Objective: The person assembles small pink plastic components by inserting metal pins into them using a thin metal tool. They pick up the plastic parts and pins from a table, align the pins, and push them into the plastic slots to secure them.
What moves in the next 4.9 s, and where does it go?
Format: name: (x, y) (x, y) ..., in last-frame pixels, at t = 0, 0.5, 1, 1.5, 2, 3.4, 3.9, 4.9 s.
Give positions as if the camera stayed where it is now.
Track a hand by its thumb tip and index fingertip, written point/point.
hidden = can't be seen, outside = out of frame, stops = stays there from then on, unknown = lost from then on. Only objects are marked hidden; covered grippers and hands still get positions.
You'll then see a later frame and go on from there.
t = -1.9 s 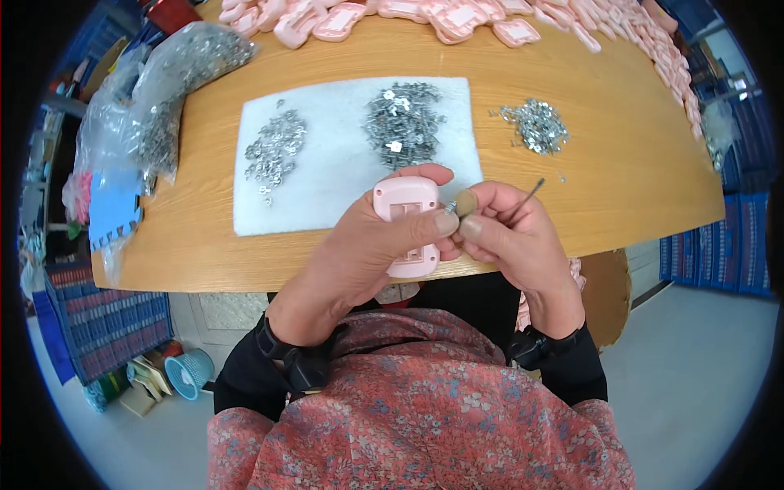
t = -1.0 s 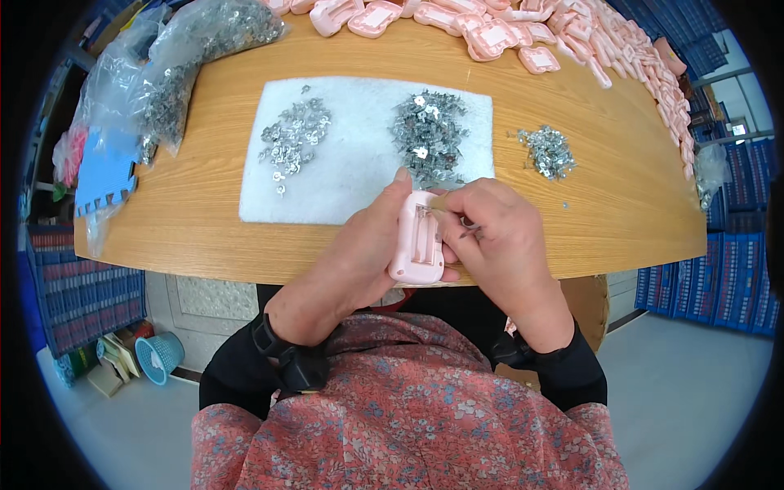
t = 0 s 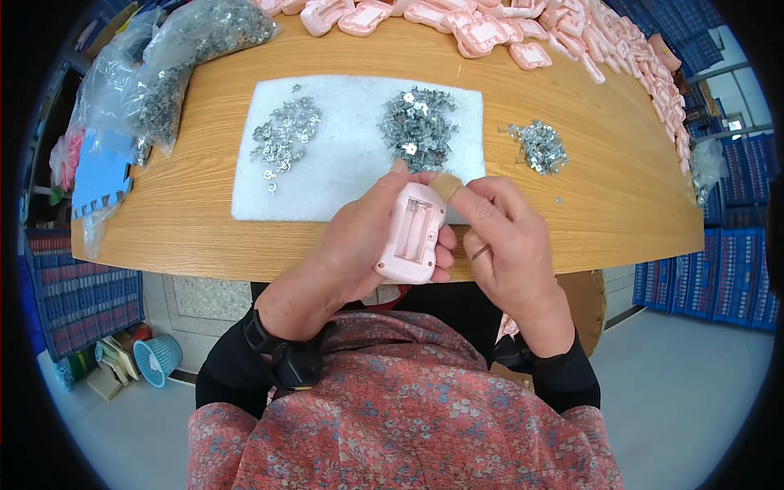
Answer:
pink plastic shell: (412, 233) (416, 242) (416, 250) (421, 250) (424, 254) (392, 225) (447, 246) (399, 179)
thin metal tool: (479, 251) (485, 244) (465, 257) (475, 244) (502, 215) (441, 294) (528, 274) (475, 227)
small metal pin: (423, 203) (429, 215) (432, 220) (434, 224) (435, 228) hidden hidden hidden
left hand: (397, 165)/(445, 190) (405, 170)/(451, 191) (418, 181)/(450, 200) (422, 182)/(454, 203) (424, 186)/(459, 202) (413, 188)/(439, 201) (427, 247)/(444, 223) (431, 190)/(423, 146)
right hand: (463, 228)/(442, 201) (450, 222)/(449, 207) (442, 230)/(454, 227) (445, 228)/(458, 222) (449, 225)/(444, 213) (428, 261)/(425, 227) (478, 280)/(482, 256) (447, 202)/(459, 200)

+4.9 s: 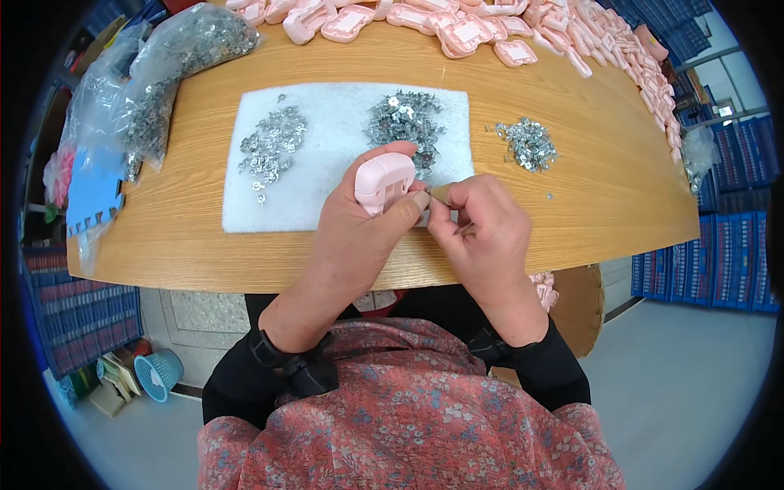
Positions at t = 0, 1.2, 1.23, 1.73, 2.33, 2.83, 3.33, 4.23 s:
pink plastic shell: (386, 184) (394, 201) (393, 202) (388, 229) (399, 237) (403, 241) (420, 250) (378, 236)
thin metal tool: (466, 228) (475, 198) (474, 197) (479, 226) (448, 226) (473, 223) (486, 196) (478, 195)
small metal pin: (428, 194) (430, 224) (429, 224) (423, 203) (414, 212) (413, 212) hidden hidden
left hand: (419, 194)/(409, 149) (422, 215)/(429, 176) (422, 214)/(430, 176) (363, 165)/(427, 189) (382, 176)/(436, 210) (386, 177)/(442, 214) (411, 228)/(423, 195) (392, 207)/(430, 203)
right hand: (436, 205)/(447, 202) (438, 229)/(438, 224) (439, 229)/(439, 223) (434, 217)/(439, 202) (424, 223)/(435, 210) (437, 213)/(439, 197) (435, 216)/(433, 213) (417, 215)/(416, 197)

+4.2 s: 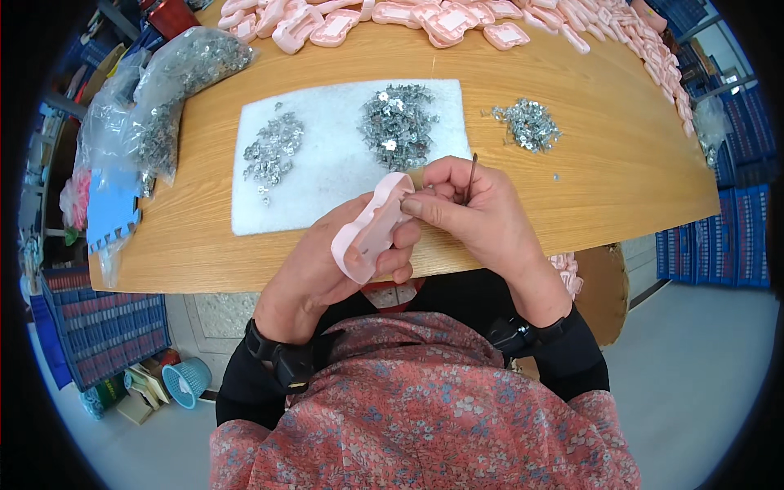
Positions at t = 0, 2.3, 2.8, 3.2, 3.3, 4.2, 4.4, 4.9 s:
pink plastic shell: (372, 228) (255, 235) (266, 175) (263, 169) (268, 163) (294, 178) (297, 206) (323, 232)
thin metal tool: (470, 179) (334, 141) (333, 113) (341, 112) (339, 114) (368, 154) (380, 167) (368, 190)
small metal pin: hidden (311, 163) (300, 174) (309, 167) (307, 170) (322, 180) (333, 192) (324, 201)
left hand: (381, 197)/(422, 191) (252, 211)/(266, 183) (288, 181)/(280, 149) (292, 174)/(279, 143) (296, 170)/(283, 140) (322, 193)/(309, 151) (310, 188)/(323, 161) (285, 174)/(344, 174)
right hand: (409, 204)/(409, 187) (320, 162)/(316, 156) (307, 166)/(309, 148) (313, 163)/(318, 146) (313, 165)/(316, 148) (330, 181)/(341, 177) (340, 187)/(350, 186) (336, 205)/(341, 196)

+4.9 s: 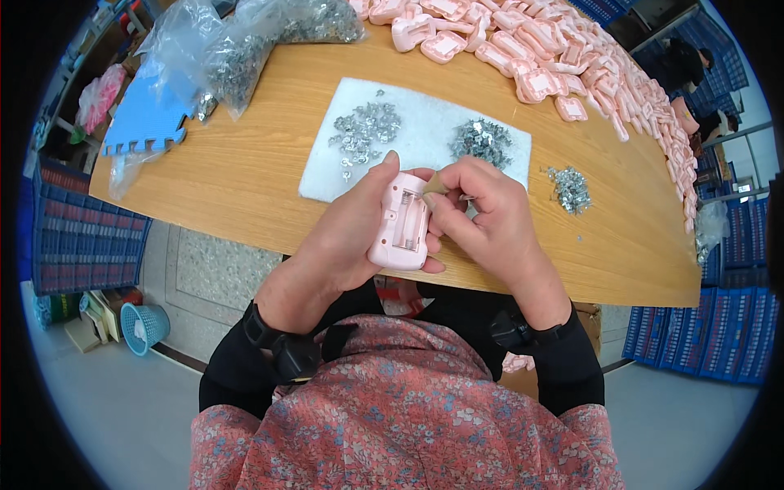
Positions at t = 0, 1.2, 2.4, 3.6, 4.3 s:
pink plastic shell: (402, 222) (414, 228) (443, 249) (421, 254) (491, 297)
thin metal tool: (467, 200) (484, 217) (507, 204) (510, 214) (569, 281)
small metal pin: (423, 195) (443, 209) hidden hidden hidden
left hand: (389, 157)/(436, 178) (411, 162)/(444, 186) (441, 224)/(446, 208) (438, 210)/(475, 217) (466, 251)/(503, 282)
right hand: (433, 202)/(440, 196) (451, 212)/(460, 200) (464, 213)/(462, 204) (462, 237)/(455, 225) (530, 287)/(520, 279)

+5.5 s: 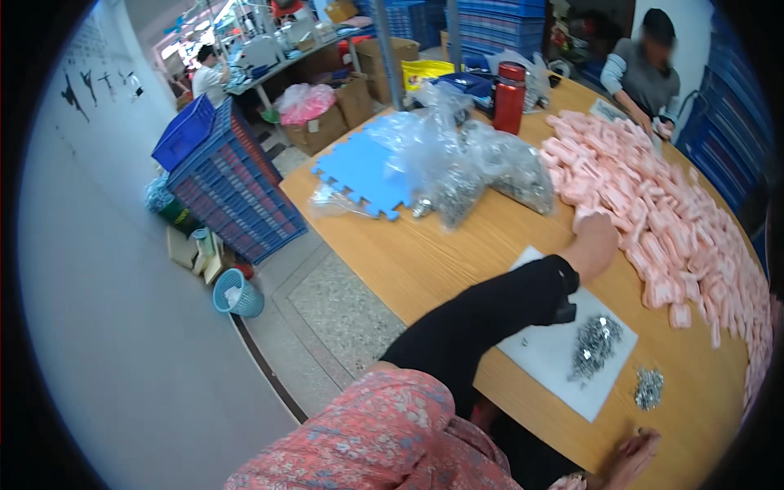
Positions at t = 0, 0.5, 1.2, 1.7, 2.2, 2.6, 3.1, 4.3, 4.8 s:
pink plastic shell: (588, 217) (588, 227) (626, 325) (544, 350) (523, 357) (523, 354) (522, 347) (538, 356) (560, 355)
thin metal tool: hidden hidden (635, 431) (625, 430) (623, 327) (591, 291) (604, 329) (606, 364) (598, 383)
small metal pin: hidden hidden hidden hidden hidden hidden (568, 339) (566, 365) (559, 390)
left hand: (605, 246)/(603, 241) (593, 265)/(594, 254) (646, 315)/(647, 322) (557, 359)/(569, 352) (527, 326)/(556, 355) (526, 325)/(555, 353) (533, 338)/(552, 346) (537, 315)/(571, 348) (545, 309)/(581, 326)
right hand: (657, 435)/(638, 436) (653, 424)/(653, 420) (628, 417)/(624, 390) (613, 410)/(599, 404) (610, 324)/(615, 318) (590, 309)/(599, 311) (572, 337)/(576, 342) (572, 365)/(573, 360) (561, 392)/(557, 387)

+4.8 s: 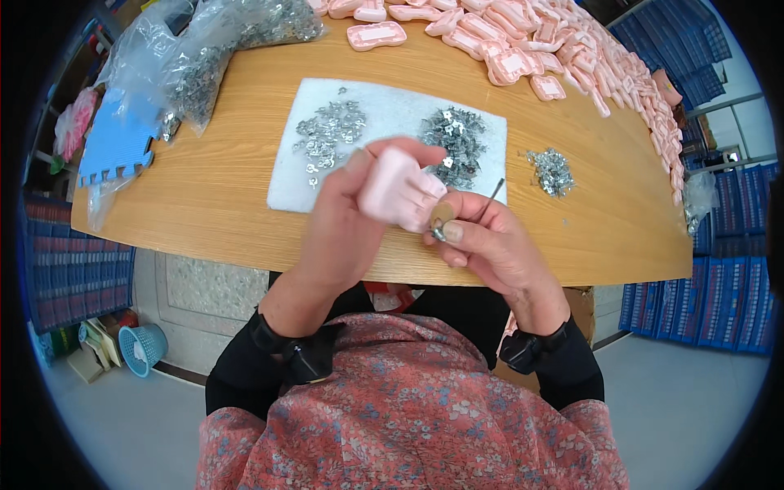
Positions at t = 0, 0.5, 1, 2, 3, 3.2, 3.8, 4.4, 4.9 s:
pink plastic shell: (402, 191) (412, 226) (413, 225) (420, 232) (424, 229) (404, 218) (407, 238) (334, 248) (319, 210)
thin metal tool: (490, 200) (520, 214) (492, 212) hidden (520, 211) (510, 216) (505, 212) (385, 201) (430, 163)
small metal pin: (439, 233) (466, 234) (447, 209) (430, 206) hidden hidden hidden hidden hidden
small metal pin: hidden hidden (355, 189) (355, 189) (355, 189) (355, 189) (355, 189) (361, 183) (366, 177)
left hand: (346, 138)/(419, 136) (413, 198)/(450, 187) (407, 184)/(442, 187) (415, 191)/(447, 202) (426, 205)/(442, 198) (419, 194)/(448, 198) (424, 214)/(450, 228) (325, 214)/(348, 191) (302, 182)/(334, 168)
right hand: (443, 234)/(434, 229) (479, 234)/(473, 230) (458, 215)/(461, 214) (443, 199)/(452, 199) (470, 207)/(462, 198) (467, 212)/(462, 194) (447, 223)/(453, 224) (383, 205)/(379, 189) (378, 181)/(385, 182)

